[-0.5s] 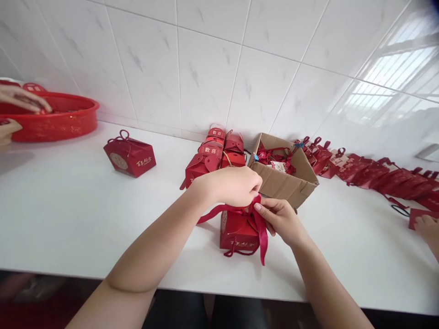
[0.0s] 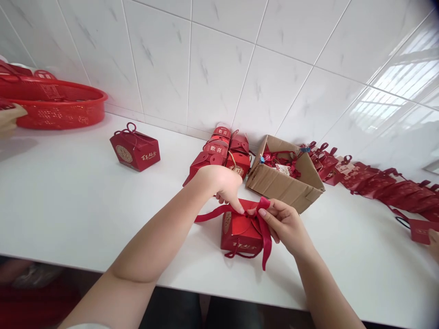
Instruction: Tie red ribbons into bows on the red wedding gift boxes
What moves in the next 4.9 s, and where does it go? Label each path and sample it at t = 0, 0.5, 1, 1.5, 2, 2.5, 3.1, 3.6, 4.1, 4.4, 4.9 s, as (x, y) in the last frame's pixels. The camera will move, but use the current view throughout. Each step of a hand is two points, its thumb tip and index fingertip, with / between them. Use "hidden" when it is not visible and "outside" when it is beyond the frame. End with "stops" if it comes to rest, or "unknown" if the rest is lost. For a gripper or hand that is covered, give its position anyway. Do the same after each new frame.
red hexagonal gift box: (241, 230) (246, 228) (248, 226) (249, 225) (250, 227) (248, 225) (246, 220) (249, 219) (245, 221) (240, 217) (237, 220)
red satin ribbon: (258, 210) (259, 206) (260, 208) (261, 204) (264, 203) (266, 202) (263, 199) (262, 197) (262, 199) (260, 196) (254, 198)
left hand: (245, 216)/(225, 203) (251, 209)/(236, 206) (280, 206)/(273, 214) (283, 179)/(281, 159) (260, 203)/(256, 201) (260, 209)/(262, 200) (257, 200)/(263, 195) (258, 197)/(263, 194) (258, 191)/(263, 193) (256, 189)/(254, 189) (251, 199)/(250, 200)
right hand: (259, 208)/(257, 213) (262, 206)/(258, 206) (259, 214)/(252, 215) (258, 207)/(253, 215) (259, 206)/(255, 208) (263, 203)/(272, 201) (262, 205)/(256, 202) (261, 201)/(260, 202) (265, 199)/(258, 205) (264, 198)/(254, 196) (257, 205)/(244, 203)

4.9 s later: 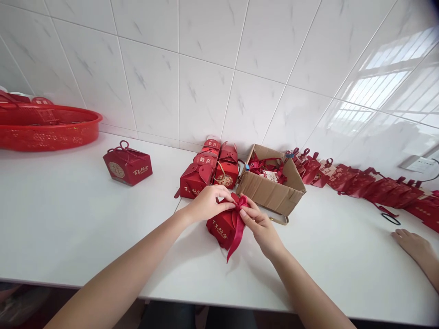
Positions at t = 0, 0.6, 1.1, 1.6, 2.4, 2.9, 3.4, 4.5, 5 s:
red satin ribbon: (239, 204) (235, 208) (235, 208) (234, 210) (233, 211) (229, 212) (226, 217) (234, 209) (232, 208)
left hand: (237, 205)/(237, 206) (231, 208)/(230, 211) (230, 206)/(230, 208) (228, 205)/(231, 203) (223, 201)/(232, 195) (225, 198)/(230, 192) (224, 197)/(229, 194) (232, 197)/(224, 210) (232, 196)/(227, 209)
right hand: (242, 210)/(231, 209) (254, 223)/(247, 224) (250, 201)/(237, 196) (242, 210)/(241, 211) (251, 216)/(235, 213) (252, 219)/(227, 213) (251, 220)/(228, 216) (243, 207)/(259, 210) (234, 202)/(254, 206)

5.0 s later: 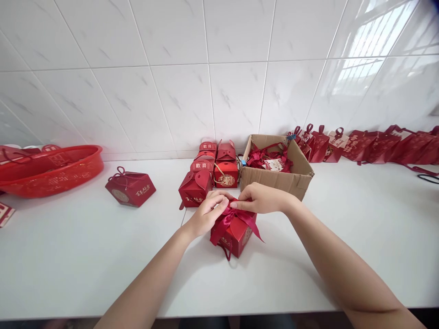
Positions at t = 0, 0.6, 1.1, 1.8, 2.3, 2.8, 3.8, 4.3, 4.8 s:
left hand: (229, 200)/(227, 214) (232, 204)/(223, 215) (231, 204)/(227, 213) (231, 203)/(217, 213) (231, 205)/(216, 215) (232, 204)/(219, 219) (233, 206)/(216, 216) (226, 195)/(219, 214) (221, 194)/(219, 216)
right hand: (231, 206)/(255, 205) (233, 221)/(255, 208) (232, 202)/(256, 204) (231, 212)/(256, 202) (232, 217)/(258, 213) (233, 219)/(259, 214) (230, 220)/(258, 217) (233, 210)/(258, 206) (240, 188)/(245, 195)

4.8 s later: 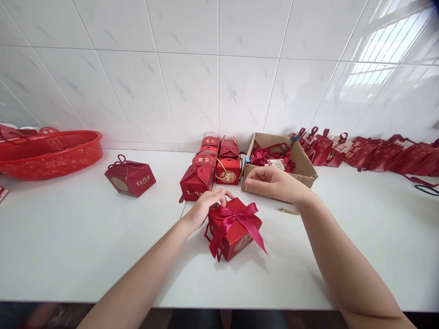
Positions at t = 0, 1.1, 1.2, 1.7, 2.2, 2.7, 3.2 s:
red hexagonal gift box: (235, 230) (234, 231) (233, 231) (233, 229) (232, 228) (283, 147) (348, 167)
red satin ribbon: (235, 217) (230, 218) (229, 217) (231, 214) (233, 214) (304, 127) (351, 151)
left hand: (224, 189)/(220, 211) (231, 197)/(221, 212) (230, 196)/(220, 212) (227, 194)/(222, 209) (216, 183)/(224, 195) (219, 185)/(224, 196) (220, 186)/(224, 198)
right hand: (245, 184)/(248, 192) (231, 217)/(241, 217) (231, 216)/(241, 217) (232, 208)/(242, 211) (258, 234)/(226, 192) (308, 164)/(311, 122) (342, 157)/(387, 147)

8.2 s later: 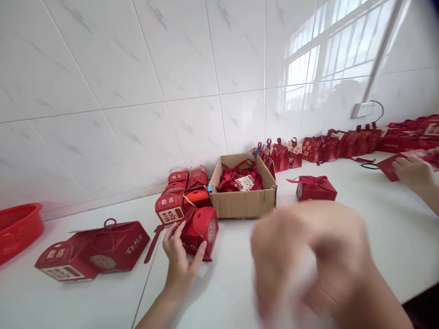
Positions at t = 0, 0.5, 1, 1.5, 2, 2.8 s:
red hexagonal gift box: (199, 232) (201, 229) (207, 228) (207, 225) (192, 232) (186, 232)
left hand: (202, 241)/(185, 222) (211, 244)/(187, 220) (214, 245)/(196, 218) (213, 246)/(202, 220) (192, 240)/(165, 221) (187, 242)/(161, 224)

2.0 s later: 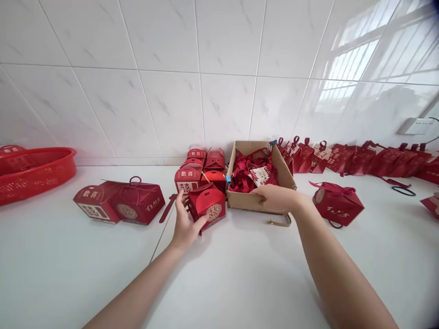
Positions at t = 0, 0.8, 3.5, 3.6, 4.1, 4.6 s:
red hexagonal gift box: (206, 206) (201, 205) (212, 210) (210, 213) (211, 219) (215, 220)
red satin ribbon: hidden hidden (275, 239) (251, 269) (242, 272) (245, 270)
left hand: (206, 212)/(184, 189) (200, 213)/(179, 191) (209, 216)/(203, 202) (207, 215)/(201, 205) (200, 207)/(194, 201) (201, 208)/(197, 202)
right hand: (264, 205)/(253, 204) (263, 201)/(258, 201) (273, 165)/(271, 151) (239, 191)/(238, 178) (222, 204)/(228, 197) (226, 202)/(230, 196)

